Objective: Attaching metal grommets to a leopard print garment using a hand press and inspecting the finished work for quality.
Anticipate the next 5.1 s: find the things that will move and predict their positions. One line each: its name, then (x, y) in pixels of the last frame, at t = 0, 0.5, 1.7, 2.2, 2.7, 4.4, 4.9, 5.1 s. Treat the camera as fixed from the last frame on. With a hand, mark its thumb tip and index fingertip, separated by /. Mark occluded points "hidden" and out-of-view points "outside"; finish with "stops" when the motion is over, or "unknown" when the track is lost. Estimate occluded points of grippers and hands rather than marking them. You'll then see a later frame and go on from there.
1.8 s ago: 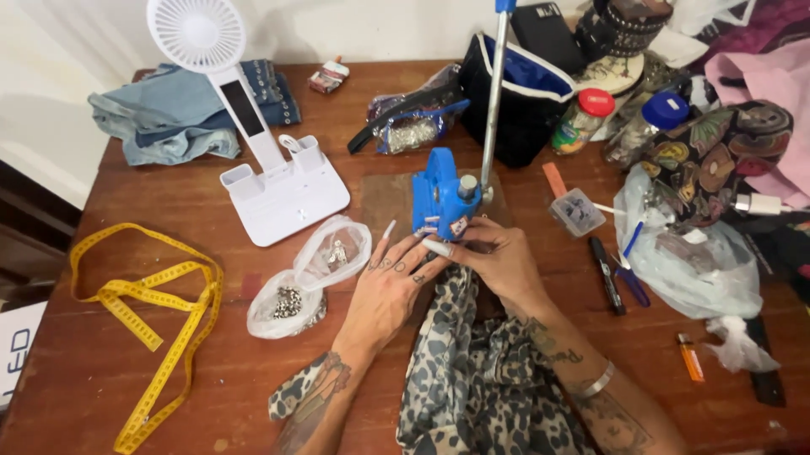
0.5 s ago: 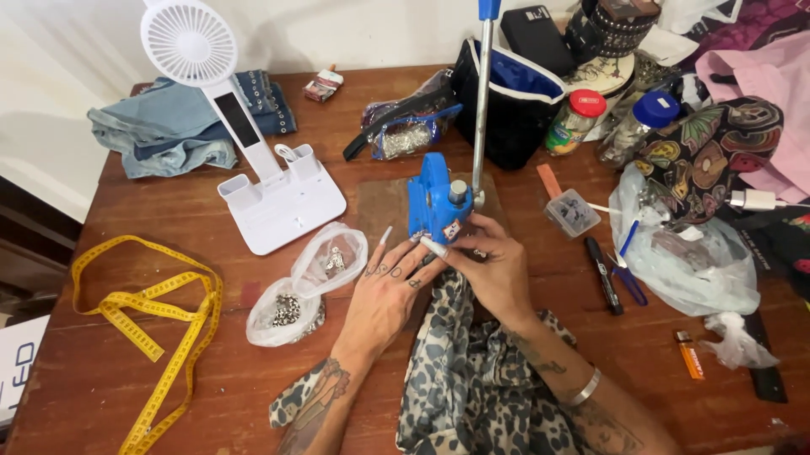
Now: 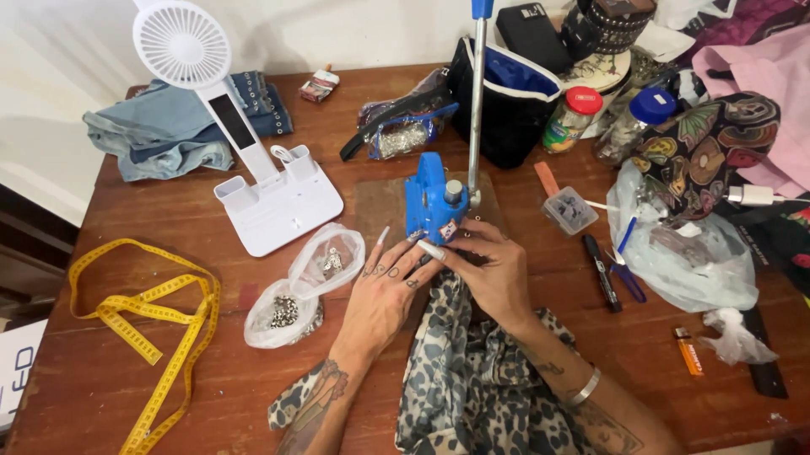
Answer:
leopard print garment: (481, 374) (481, 373) (479, 376) (479, 376) (485, 382) (458, 377) (489, 387) (485, 383)
hand press lever with blue grip: (477, 91) (477, 91) (477, 91) (477, 91) (496, 82) (484, 300) (517, 144) (504, 90)
right hand: (433, 250)/(443, 238) (434, 252)/(442, 238) (430, 255)/(441, 237) (574, 109)/(550, 109) outside (480, 388)/(484, 406) (549, 64)/(505, 130) outside/(496, 59)

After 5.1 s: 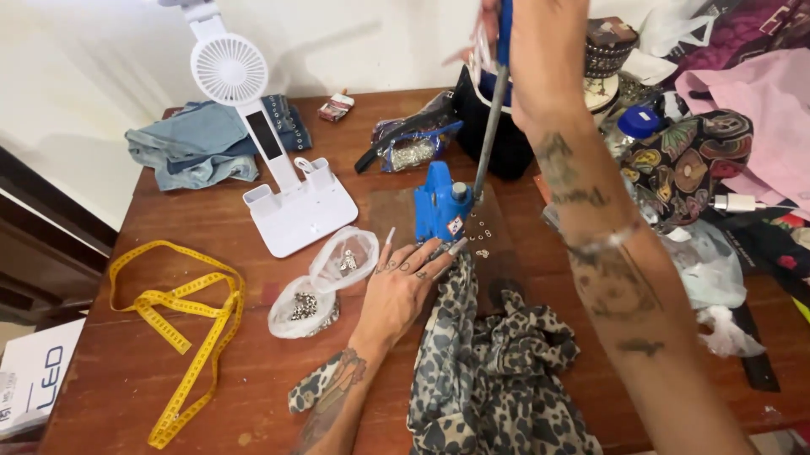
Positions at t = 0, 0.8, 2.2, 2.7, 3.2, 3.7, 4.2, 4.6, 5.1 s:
leopard print garment: (491, 372) (484, 379) (491, 372) (491, 382) (495, 411) (497, 423) (488, 421) (478, 415) (477, 419)
hand press lever with blue grip: (499, 91) (505, 239) (468, 152) stops
left hand: (435, 276)/(454, 258) (431, 274)/(448, 256) (435, 280)/(454, 258) (410, 266)/(415, 232) (441, 346)/(458, 325) (427, 326)/(434, 341) (414, 391)/(412, 400) (366, 410)/(363, 433) (410, 393)/(405, 390)
right hand: outside/(493, 69) (536, 230)/(501, 264) (504, 148)/(499, 146) (469, 250)/(464, 250) (480, 352)/(474, 341) (480, 340)/(471, 335) (489, 354)/(488, 358) (495, 366)/(493, 371) (468, 372)/(470, 371)

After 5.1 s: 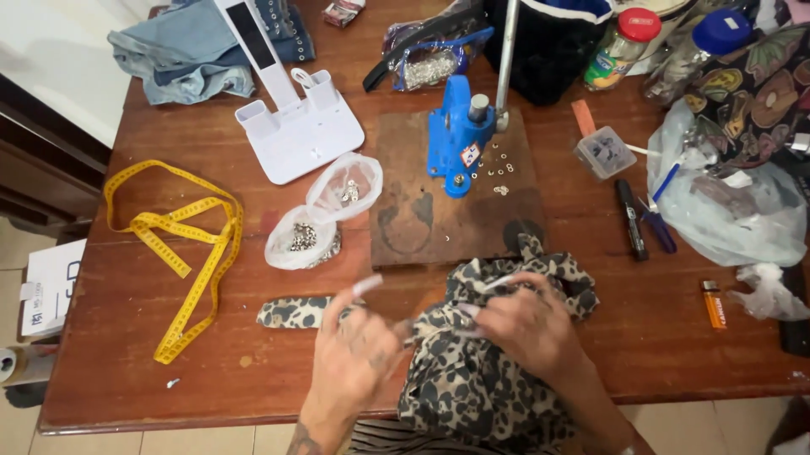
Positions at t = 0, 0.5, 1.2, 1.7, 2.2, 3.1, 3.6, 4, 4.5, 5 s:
leopard print garment: (481, 363) (479, 367) (475, 368) (481, 366) (481, 368) (480, 362) (495, 343) (475, 360) (483, 364) (489, 362)
left hand: (411, 333)/(406, 329) (419, 323)/(430, 315) (392, 322)/(416, 296) (421, 342)/(425, 323) (424, 342)/(425, 331) (427, 332)/(420, 312) (417, 313)/(419, 312) (416, 301)/(423, 318) (437, 283)/(453, 307) (429, 307)/(456, 300)
right hand: (475, 314)/(478, 314) (467, 313)/(463, 310) (457, 331)/(462, 318) (436, 336)/(460, 316) (450, 332)/(436, 314) (447, 314)/(452, 313) (441, 309)/(429, 315) (450, 307)/(456, 294) (448, 304)/(457, 289) (461, 289)/(461, 286)

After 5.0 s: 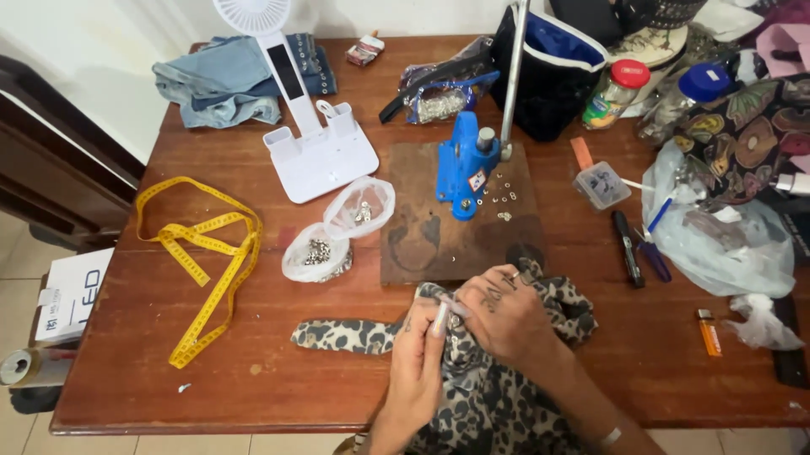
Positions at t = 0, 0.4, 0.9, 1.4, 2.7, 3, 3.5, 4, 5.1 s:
left hand: (435, 320)/(460, 316) (444, 320)/(459, 324) (430, 325)/(453, 333) (439, 328)/(452, 324) (444, 318)/(458, 323) (443, 312)/(454, 325) (435, 298)/(432, 326) (463, 316)/(454, 320) (454, 331)/(466, 337)
right hand: (464, 307)/(465, 305) (461, 321)/(470, 308) (458, 322)/(459, 315) (471, 319)/(473, 325) (461, 309)/(465, 327) (458, 302)/(467, 328) (460, 284)/(454, 290) (454, 271)/(465, 282) (466, 327)/(469, 314)

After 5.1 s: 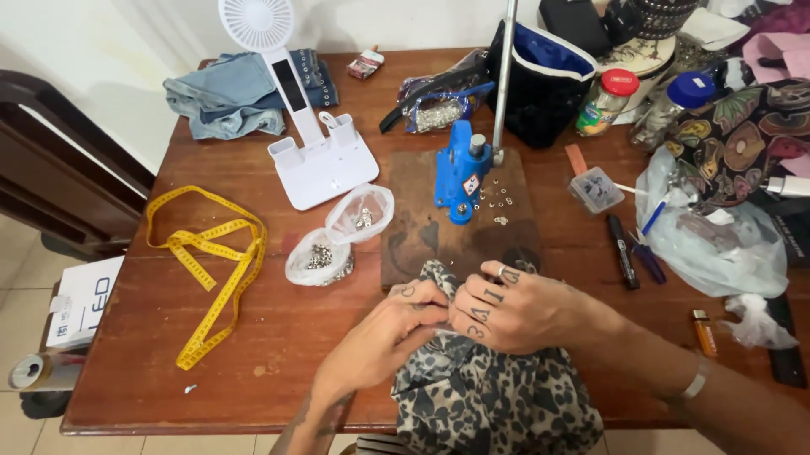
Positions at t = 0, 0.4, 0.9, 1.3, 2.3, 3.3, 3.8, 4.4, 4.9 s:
leopard print garment: (491, 373) (493, 375) (490, 375) (491, 374) (474, 376) outside outside outside (487, 399)
left hand: (445, 327)/(457, 334) (450, 332)/(462, 341) (459, 334)/(449, 351) (460, 330)/(425, 341) (395, 316)/(402, 299) outside (81, 194)/(58, 183) (598, 129)/(577, 99) (385, 390)/(382, 332)
right hand: (456, 324)/(460, 312) (457, 330)/(471, 322) (456, 354)/(468, 328) (463, 345)/(483, 339) (440, 340)/(431, 332) (554, 403)/(544, 377) outside (465, 380)/(488, 172) (626, 274)/(613, 224)

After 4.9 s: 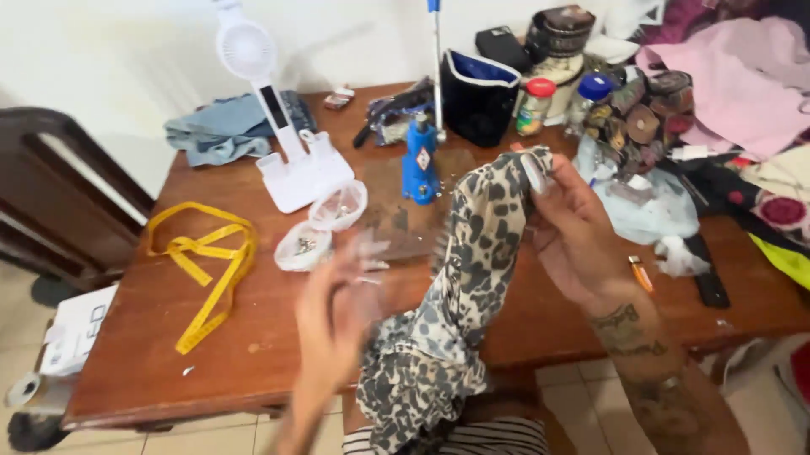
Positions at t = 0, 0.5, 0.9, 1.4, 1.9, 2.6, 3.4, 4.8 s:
leopard print garment: (449, 310) (506, 305) (419, 350) (433, 354) (436, 336) stops
left hand: (363, 299)/(358, 256) (444, 373)/(452, 366) (308, 265)/(308, 261) (193, 300)/(164, 291) (274, 170)/(283, 154) (328, 289)/(345, 244) (355, 340)/(342, 299) (316, 213)/(330, 196)
right hand: (534, 186)/(522, 156) (597, 201)/(608, 174) (542, 260)/(517, 218) (792, 187)/(774, 218) (611, 127)/(607, 101) (539, 234)/(543, 203) (544, 323)/(540, 278) (538, 342)/(538, 317)

